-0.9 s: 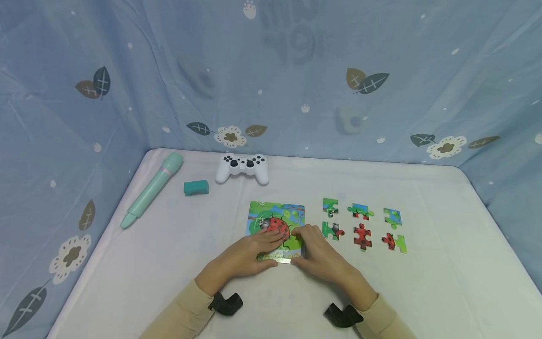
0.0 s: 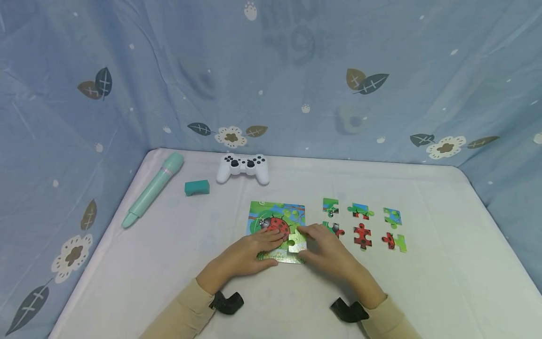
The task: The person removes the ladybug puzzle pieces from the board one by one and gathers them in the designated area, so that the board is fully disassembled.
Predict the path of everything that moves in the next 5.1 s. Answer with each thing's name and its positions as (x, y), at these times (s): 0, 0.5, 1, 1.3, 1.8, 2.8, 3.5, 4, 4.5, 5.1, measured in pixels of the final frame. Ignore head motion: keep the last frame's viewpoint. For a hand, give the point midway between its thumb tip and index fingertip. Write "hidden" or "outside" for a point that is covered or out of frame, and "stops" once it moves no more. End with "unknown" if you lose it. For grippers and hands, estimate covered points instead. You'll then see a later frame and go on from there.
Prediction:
light green corner puzzle piece: (297, 241) (331, 243) (385, 257) (396, 262) (400, 265) stops
left hand: (283, 254) (283, 254) (283, 253) (283, 253) (283, 253) (276, 250) (262, 249) stops
right hand: (300, 242) (334, 243) (389, 259) (400, 265) (403, 269) (401, 261) (297, 249) (282, 250) stops

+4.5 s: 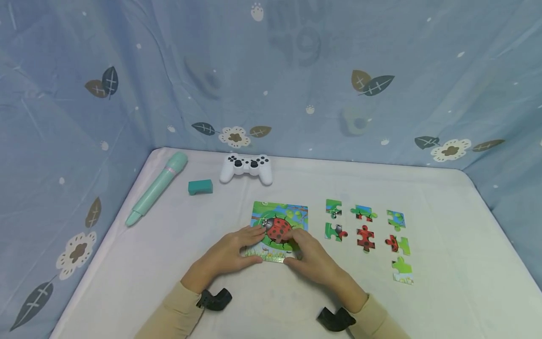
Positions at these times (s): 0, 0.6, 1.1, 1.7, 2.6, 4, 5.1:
grass edge puzzle piece with ladybug legs: (277, 250) (278, 248) (289, 241) (346, 252) (369, 265) stops
right hand: (284, 250) (282, 250) (295, 242) (352, 255) (373, 269) (284, 245) (261, 245)

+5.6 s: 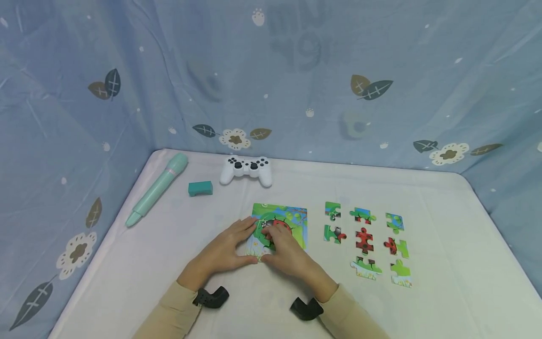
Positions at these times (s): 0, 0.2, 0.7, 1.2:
glossy grass corner puzzle piece: (258, 248) (260, 247) (277, 245) (322, 257)
right hand: (261, 247) (262, 248) (279, 244) (326, 258)

